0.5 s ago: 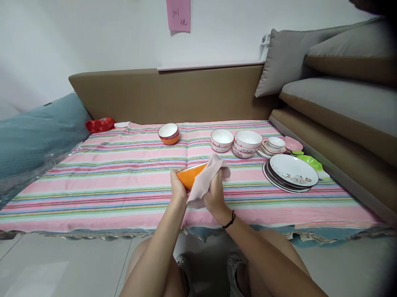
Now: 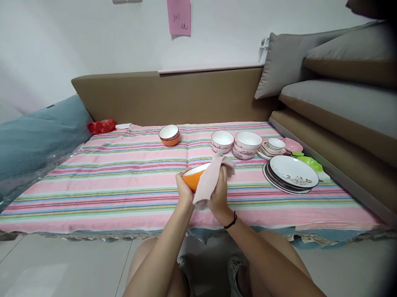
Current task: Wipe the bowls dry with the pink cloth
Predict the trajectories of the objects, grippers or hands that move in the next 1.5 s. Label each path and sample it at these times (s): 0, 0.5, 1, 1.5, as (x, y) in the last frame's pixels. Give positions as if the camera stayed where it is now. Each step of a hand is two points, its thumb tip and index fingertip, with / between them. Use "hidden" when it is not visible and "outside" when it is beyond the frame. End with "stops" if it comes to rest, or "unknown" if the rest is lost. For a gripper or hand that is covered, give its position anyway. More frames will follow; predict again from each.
right hand: (207, 176)/(214, 160) (198, 178)/(211, 158) (203, 180)/(216, 159) (203, 179)/(213, 157)

